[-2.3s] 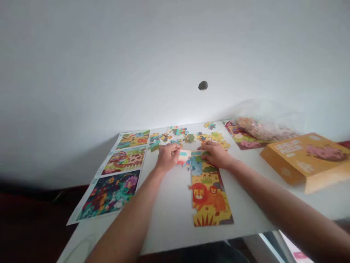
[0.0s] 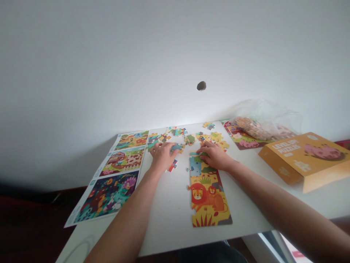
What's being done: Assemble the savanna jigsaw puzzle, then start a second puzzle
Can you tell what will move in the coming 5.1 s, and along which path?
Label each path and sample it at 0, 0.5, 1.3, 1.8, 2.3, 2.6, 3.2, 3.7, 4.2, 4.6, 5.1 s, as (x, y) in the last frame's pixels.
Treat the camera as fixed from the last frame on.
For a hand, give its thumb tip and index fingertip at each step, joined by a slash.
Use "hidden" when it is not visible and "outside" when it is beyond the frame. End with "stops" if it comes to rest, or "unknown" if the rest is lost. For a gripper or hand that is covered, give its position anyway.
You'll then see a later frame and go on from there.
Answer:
assembled lion puzzle section: (208, 189) (208, 189) (211, 187) (215, 186) stops
blue and yellow elephant puzzle piece: (176, 148) (177, 149) (180, 155) (185, 159) (185, 160) (187, 156) (187, 155) (186, 156) (187, 159) (186, 169) (187, 169)
left hand: (176, 151)/(177, 146) (177, 153)/(176, 144) (180, 158)/(184, 147) (186, 165)/(186, 155) (185, 167)/(186, 155) (186, 157)/(186, 148) (183, 151)/(182, 152) (182, 151)/(181, 152) (183, 153)/(180, 156) (187, 161)/(188, 159) (186, 161)/(188, 160)
right hand: (202, 157)/(197, 153) (202, 156)/(197, 154) (202, 161)/(197, 155) (204, 160)/(199, 155) (204, 160)/(199, 154) (199, 157)/(196, 153) (200, 156)/(199, 151) (202, 158)/(199, 148) (195, 168)/(192, 150) (195, 179)/(191, 160) (211, 153)/(205, 147)

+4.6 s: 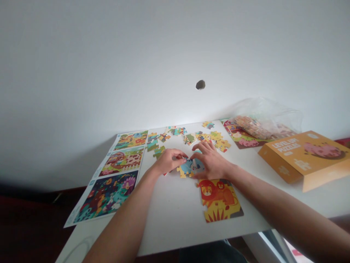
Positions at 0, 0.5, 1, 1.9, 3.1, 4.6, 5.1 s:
left hand: (186, 160)/(188, 158) (186, 160)/(187, 159) (188, 161)/(189, 161) (195, 179)/(195, 169) (195, 175)/(194, 172) (188, 154)/(189, 148) (187, 157)/(190, 149)
right hand: (195, 178)/(191, 160) (210, 152)/(205, 147) (208, 157)/(201, 150) (207, 157)/(200, 150) (204, 158)/(200, 150) (200, 143)/(198, 141) (184, 133)/(181, 124)

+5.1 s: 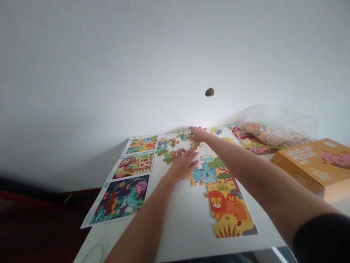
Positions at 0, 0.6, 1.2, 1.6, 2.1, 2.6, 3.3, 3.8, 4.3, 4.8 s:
blue and cream elephant puzzle piece: (190, 135) (192, 137) (201, 151) (199, 150) (198, 150) (199, 150) (199, 150) (198, 152) (196, 160) (197, 162)
left hand: (196, 162)/(199, 155) (196, 161)/(198, 155) (194, 154)/(194, 143) (192, 151)/(191, 144) (192, 152)/(191, 143) (191, 149)/(189, 144) (190, 150)/(190, 148) (190, 152)/(190, 149) (190, 156)/(190, 151) (192, 158)/(190, 156)
right hand: (192, 138)/(189, 129) (190, 136)/(196, 139) (206, 156)/(211, 157) (207, 153)/(204, 148) (207, 153)/(203, 146) (208, 151)/(206, 147) (208, 152)/(206, 148) (208, 153)/(205, 150) (204, 161)/(202, 159) (206, 162)/(204, 159)

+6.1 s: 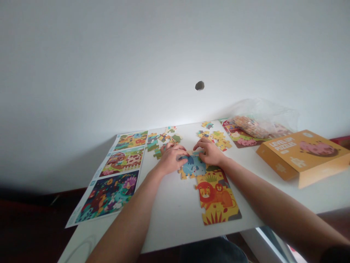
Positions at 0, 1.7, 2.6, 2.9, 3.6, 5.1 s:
assembled lion puzzle section: (213, 186) (213, 186) (212, 184) (212, 183) (211, 179) (211, 179)
right hand: (201, 154)/(194, 151) (200, 159)/(195, 155) (198, 163)/(191, 160) (195, 177)/(189, 168) (194, 171)/(190, 163) (194, 172)/(190, 165)

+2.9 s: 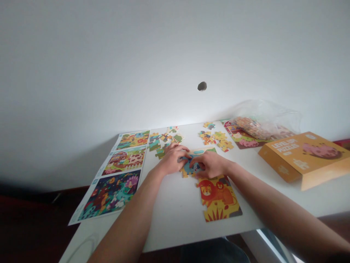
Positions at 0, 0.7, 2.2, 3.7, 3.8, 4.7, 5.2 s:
yellow and blue puzzle piece: (205, 135) (205, 135) (205, 135) (205, 135) (205, 135) (197, 142) (196, 142)
left hand: (186, 159)/(190, 160) (186, 157)/(191, 157) (172, 158)/(180, 146) (179, 150)/(182, 144) (179, 150)/(182, 144) (177, 151)/(183, 147) (185, 156)/(187, 150)
right hand: (197, 177)/(191, 168) (195, 172)/(191, 163) (196, 172)/(191, 165) (210, 142)/(210, 134) (208, 142)/(209, 136) (204, 145)/(205, 136) (217, 143)/(214, 133)

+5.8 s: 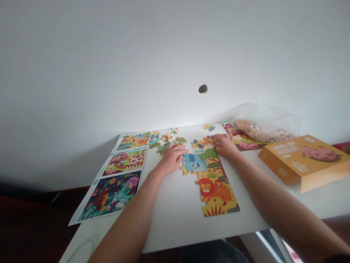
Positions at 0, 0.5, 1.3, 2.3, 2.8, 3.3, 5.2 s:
green foliage puzzle piece: (161, 149) (170, 147) (174, 147) stops
left hand: (181, 155)/(188, 152) (167, 148)/(165, 145) (167, 149)/(167, 145) (168, 149)/(169, 146) (171, 149)/(169, 147) (175, 151)/(171, 146) (165, 148)/(164, 149)
right hand: (216, 145)/(210, 138) (216, 144)/(210, 139) (216, 144)/(210, 140) (213, 142)/(210, 138) (212, 144)/(209, 139) (213, 144)/(209, 139) (204, 147)/(203, 145)

